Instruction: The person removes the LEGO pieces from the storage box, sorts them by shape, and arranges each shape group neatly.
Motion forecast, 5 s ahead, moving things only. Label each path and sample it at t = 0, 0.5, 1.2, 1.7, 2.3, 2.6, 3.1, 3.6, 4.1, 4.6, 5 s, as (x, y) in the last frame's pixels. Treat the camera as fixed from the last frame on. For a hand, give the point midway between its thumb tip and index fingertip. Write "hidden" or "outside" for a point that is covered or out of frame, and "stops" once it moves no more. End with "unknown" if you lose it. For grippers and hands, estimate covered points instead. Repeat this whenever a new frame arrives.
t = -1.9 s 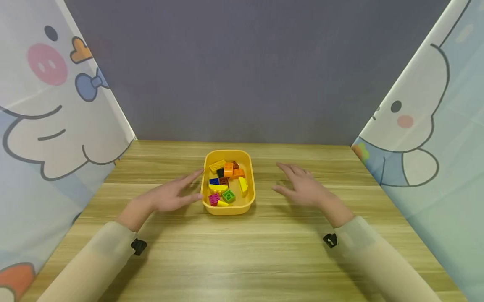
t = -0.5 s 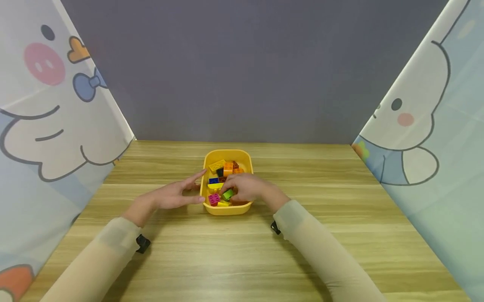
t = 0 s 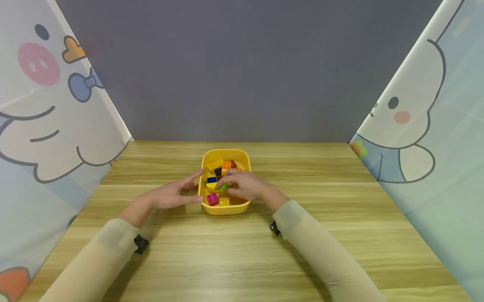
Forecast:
lime green square brick: (224, 187) (224, 182) (264, 161) (263, 171) stops
right hand: (218, 193) (219, 186) (261, 163) (261, 174) (258, 174) (258, 175) (259, 175) (261, 171) (238, 171) (211, 196) (211, 202)

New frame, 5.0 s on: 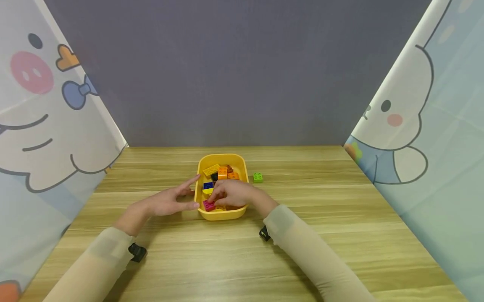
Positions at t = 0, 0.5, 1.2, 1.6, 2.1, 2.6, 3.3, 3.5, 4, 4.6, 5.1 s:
magenta square brick: (209, 206) (209, 203) (211, 202) (211, 197) (212, 192) (216, 181) (269, 165) (272, 168) (272, 173) stops
right hand: (208, 208) (207, 204) (208, 203) (210, 201) (209, 196) (215, 184) (269, 166) (273, 169) (272, 175) stops

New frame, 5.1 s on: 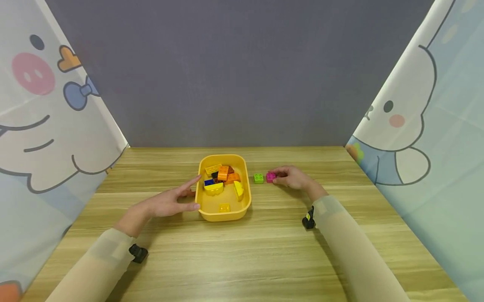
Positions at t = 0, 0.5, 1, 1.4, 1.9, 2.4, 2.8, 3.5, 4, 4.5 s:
long yellow curved brick: (214, 189) (214, 189) (214, 189) (214, 189) (214, 189) (214, 189) (214, 193) (215, 199) stops
right hand: (271, 177) (271, 178) (275, 172) (264, 167) (226, 172) (212, 182) (212, 186) stops

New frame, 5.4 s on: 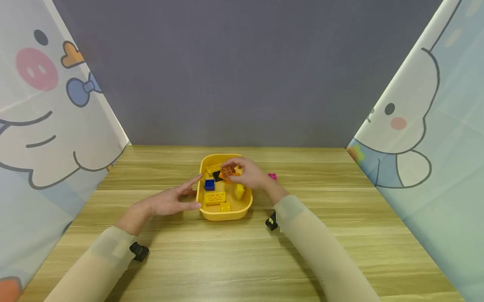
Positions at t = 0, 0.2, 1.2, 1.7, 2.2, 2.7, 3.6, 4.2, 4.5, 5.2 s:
brown square brick: (225, 173) (242, 167) (287, 170) (286, 177) stops
right hand: (223, 174) (237, 169) (288, 172) (287, 179) (286, 179) (286, 179) (276, 170) (230, 177) (213, 180) (208, 187)

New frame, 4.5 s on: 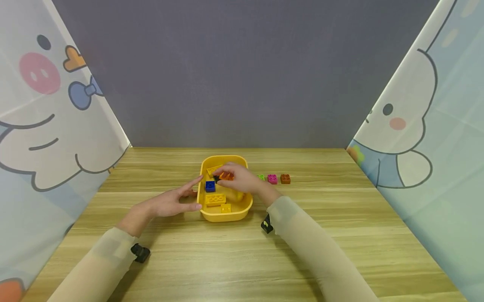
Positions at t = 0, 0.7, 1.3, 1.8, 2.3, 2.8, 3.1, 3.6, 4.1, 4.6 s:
blue square brick: (210, 186) (210, 188) (216, 189) (218, 177) (239, 173) (271, 170) (289, 166) (303, 168) (301, 176) (298, 178)
right hand: (213, 181) (208, 188) (215, 192) (216, 180) (236, 177) (271, 174) (290, 169) (304, 169) (303, 178) (300, 180)

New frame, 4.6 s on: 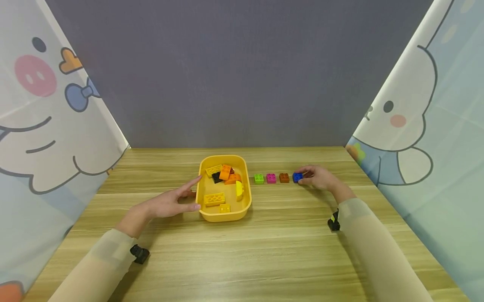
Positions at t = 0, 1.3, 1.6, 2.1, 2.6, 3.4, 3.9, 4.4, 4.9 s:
black square brick: (216, 177) (216, 177) (216, 177) (216, 177) (216, 177) (214, 181) (212, 183) (213, 189) (213, 187)
right hand: (299, 178) (295, 166) (276, 167) (235, 171) (211, 176) (213, 181) (212, 185) (213, 193) (214, 191)

